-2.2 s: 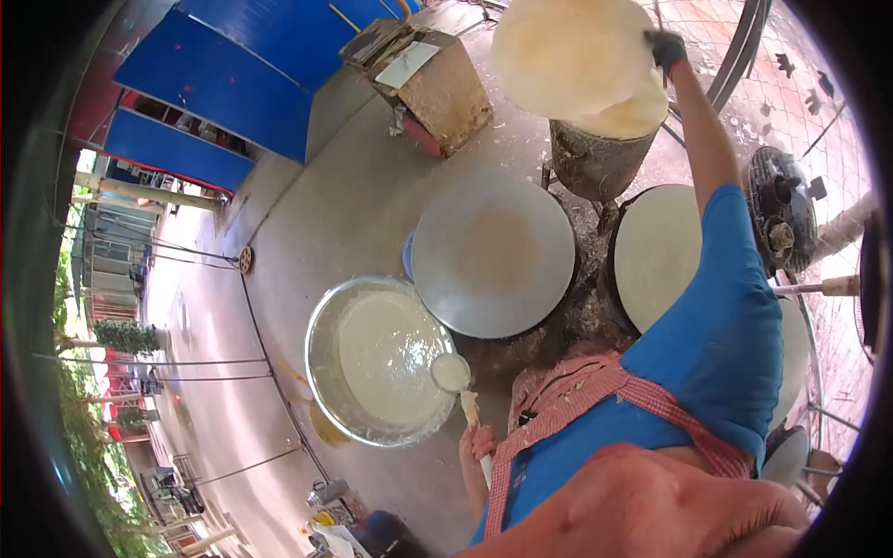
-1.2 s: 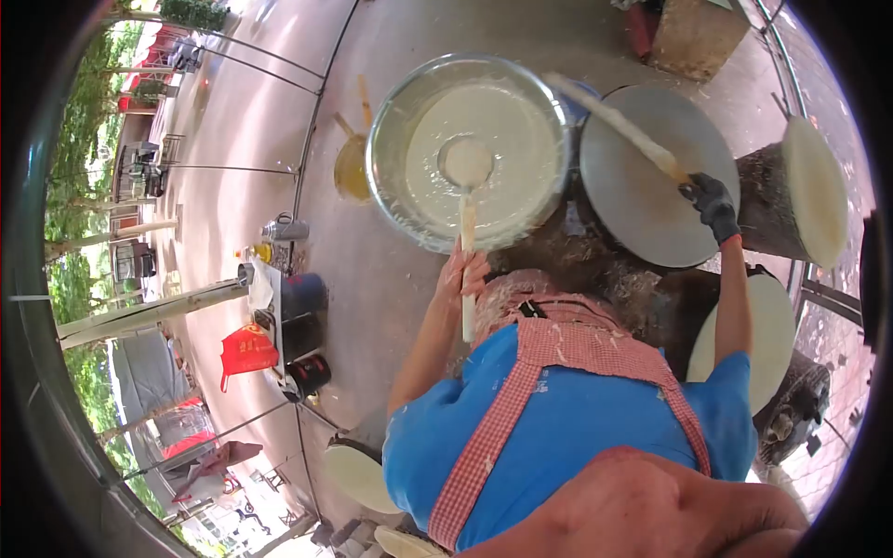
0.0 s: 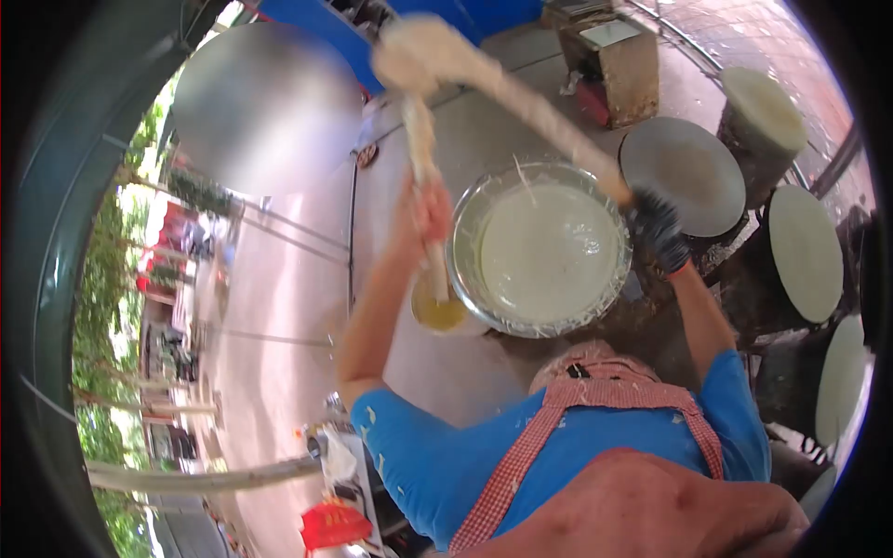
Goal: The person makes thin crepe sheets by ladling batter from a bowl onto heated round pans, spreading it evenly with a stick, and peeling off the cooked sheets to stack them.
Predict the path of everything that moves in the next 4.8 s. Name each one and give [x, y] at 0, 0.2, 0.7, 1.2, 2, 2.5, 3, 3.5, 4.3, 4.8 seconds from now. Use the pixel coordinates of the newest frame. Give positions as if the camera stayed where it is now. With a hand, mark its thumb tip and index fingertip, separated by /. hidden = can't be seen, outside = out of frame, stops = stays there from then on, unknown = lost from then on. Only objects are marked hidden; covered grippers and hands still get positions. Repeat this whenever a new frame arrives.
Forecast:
ladle with wooden handle: [421, 146] [519, 229] [751, 361] hidden hidden hidden hidden hidden hidden [837, 437]
long wooden spreading stick: [544, 119] [599, 253] [737, 405] hidden hidden hidden hidden hidden hidden hidden
left hand: [429, 178]/[433, 188] [509, 232]/[506, 243] [752, 356]/[752, 363] unknown
right hand: [625, 207]/[629, 200] [652, 294]/[650, 292] [717, 463]/[718, 463] unknown

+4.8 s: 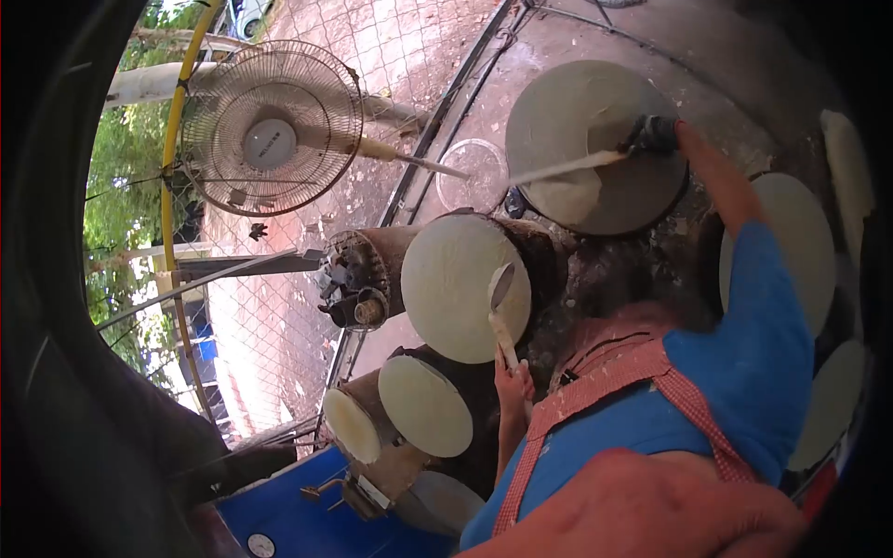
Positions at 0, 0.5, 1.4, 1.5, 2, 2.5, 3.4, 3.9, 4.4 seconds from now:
ladle with wooden handle: [500, 328] [486, 356] [489, 379] [496, 376] [532, 341] [509, 350] [513, 269] [563, 251] [505, 386]
long wooden spreading stick: [569, 167] [641, 229] [608, 232] [606, 251] [671, 145] [684, 188] [663, 171] [611, 233] [544, 276]
left hand: [525, 364]/[501, 342] [496, 382]/[485, 355] [486, 398]/[497, 399] [493, 399]/[503, 412] [521, 367]/[524, 378] [503, 381]/[500, 389] [513, 282]/[508, 295] [575, 252]/[567, 262] [509, 389]/[511, 400]
right hand: [644, 130]/[632, 116] [678, 316]/[678, 299] [642, 277]/[644, 262] [641, 305]/[641, 295] [687, 205]/[690, 197] [675, 219]/[679, 203] [696, 225]/[694, 212] [658, 305]/[658, 292] [617, 322]/[618, 307]

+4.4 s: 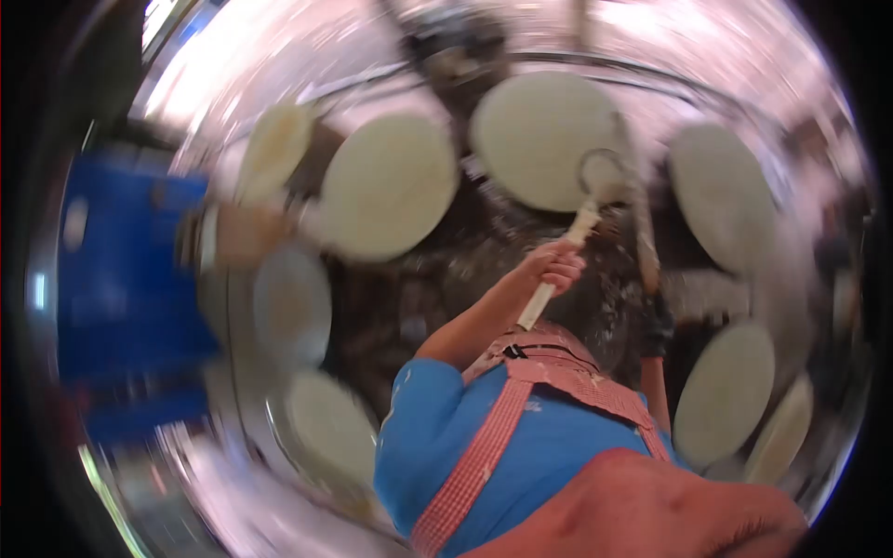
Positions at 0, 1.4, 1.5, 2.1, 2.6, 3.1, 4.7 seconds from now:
ladle with wooden handle: [578, 234] [321, 477] [275, 509] [276, 525] [297, 469] [248, 354] [296, 408]
long wooden spreading stick: [638, 209] [339, 439] [296, 442] [298, 454] [335, 419] [294, 291] [280, 310]
left hand: [576, 240]/[565, 252] [323, 477]/[326, 478] [277, 510]/[280, 508] [278, 529]/[286, 534] [300, 471]/[303, 476] [262, 358]/[263, 357] [320, 429]/[300, 419]
right hand: [648, 297]/[654, 289] [351, 429]/[351, 419] [314, 428]/[310, 421] [319, 435]/[316, 426] [369, 401]/[364, 394] [340, 298]/[330, 286] [312, 303]/[311, 300]

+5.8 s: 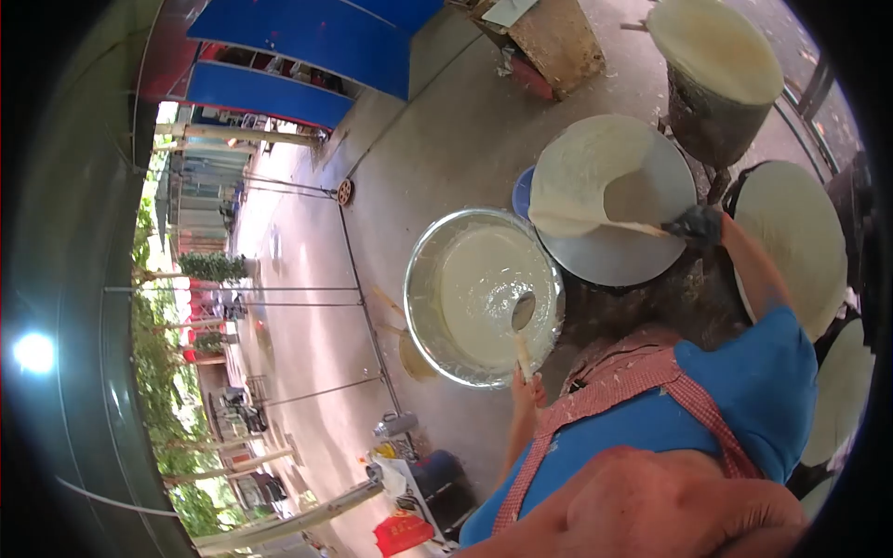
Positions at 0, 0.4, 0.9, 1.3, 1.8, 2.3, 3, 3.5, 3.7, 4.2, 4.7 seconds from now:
ladle with wooden handle: [523, 352] [521, 368] [513, 385] [495, 388] [452, 419] [491, 395] [542, 385] [516, 391] [518, 383] [519, 345] [594, 291]
long wooden spreading stick: [607, 223] [594, 219] [614, 236] [642, 281] [625, 283] [601, 292] [654, 145] [669, 231] [633, 234] [663, 237] [647, 282]
left hand: [540, 379]/[522, 360] [538, 389]/[525, 374] [529, 407]/[514, 389] [500, 408]/[495, 392] [455, 442]/[463, 453] [490, 425]/[501, 404] [538, 407]/[535, 418] [514, 404]/[522, 401] [511, 398]/[521, 387] [512, 358]/[520, 353] [601, 290]/[594, 297]
right hand: [676, 212]/[671, 202] [668, 186]/[665, 177] [696, 187]/[696, 177] [674, 359]/[680, 345] [632, 341]/[635, 330] [641, 337]/[643, 323] [685, 196]/[691, 192] [684, 274]/[677, 268] [669, 281]/[663, 279] [697, 272]/[696, 257] [676, 339]/[679, 323]

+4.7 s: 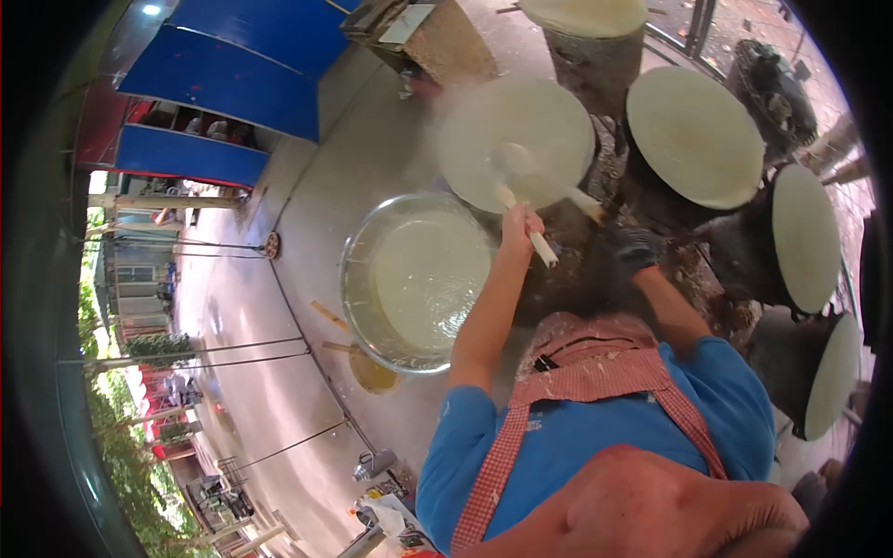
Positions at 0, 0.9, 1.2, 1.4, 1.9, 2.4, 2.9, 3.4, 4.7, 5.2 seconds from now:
ladle with wooden handle: [516, 206] [514, 162] [532, 92] [532, 97] [526, 96] [490, 152] [619, 297] [634, 324] [589, 249] [579, 273]
long wooden spreading stick: [565, 190] [615, 119] [596, 113] [579, 112] [587, 107] [567, 139] [776, 249] [672, 220] hidden outside
thin round crepe sheet: [695, 137] [695, 137] [695, 137] [695, 137] [695, 137] [695, 137] [695, 137] [695, 137] outside [580, 8]
left hand: [523, 204]/[518, 212] [515, 159]/[515, 168] [537, 91]/[536, 97] [539, 95]/[535, 100] [525, 91]/[521, 98] [483, 177]/[494, 180] [608, 307]/[626, 299] [626, 334]/[641, 330] [594, 274]/[601, 260] [583, 294]/[587, 282]
right hand: [616, 231]/[612, 217] [654, 181]/[655, 171] [632, 162]/[631, 155] [622, 160]/[623, 154] [627, 153]/[627, 145] [618, 187]/[616, 181] [771, 324]/[781, 314] [739, 232]/[735, 213] outside [635, 13]/[635, 18]

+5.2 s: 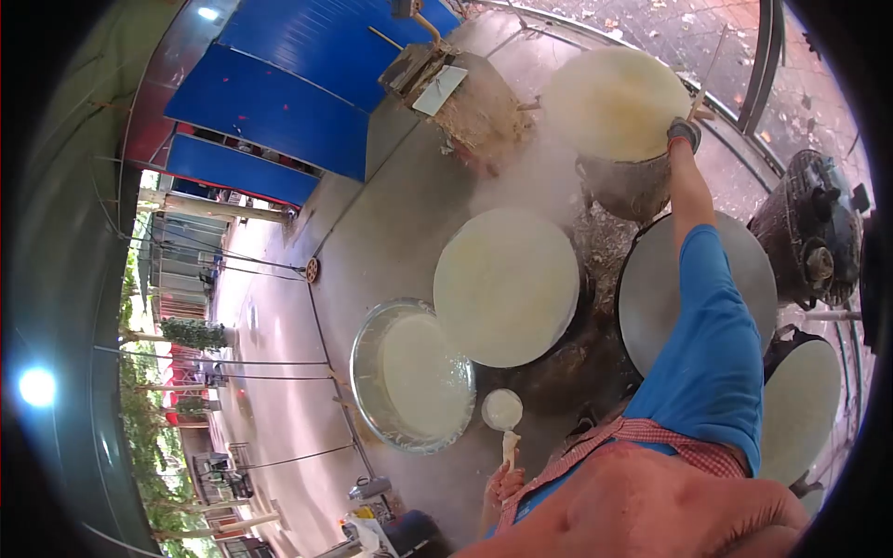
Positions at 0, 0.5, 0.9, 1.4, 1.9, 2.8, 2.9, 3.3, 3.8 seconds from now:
ladle with wooden handle: [508, 446] [501, 433] [496, 455] [449, 488] [426, 429] [255, 447] [313, 447] [387, 436] [668, 407]
long wooden spreading stick: [709, 73] [733, 217] [715, 432] [585, 360] [437, 425] [301, 385] [381, 413] [474, 431] [747, 457]
left hand: [502, 466]/[512, 455] [490, 456]/[503, 453] [483, 465]/[477, 476] [446, 493]/[455, 498] [428, 432]/[428, 429] [271, 458]/[276, 462] [312, 450]/[315, 462] [390, 449]/[394, 461] [657, 422]/[665, 415]
right hand: [677, 116]/[677, 121] [728, 261]/[721, 264] [693, 460]/[694, 453] [622, 436]/[625, 425] [458, 420]/[461, 410] [383, 431]/[383, 420] [424, 444]/[430, 436] [529, 489]/[532, 479] [706, 519]/[721, 512]

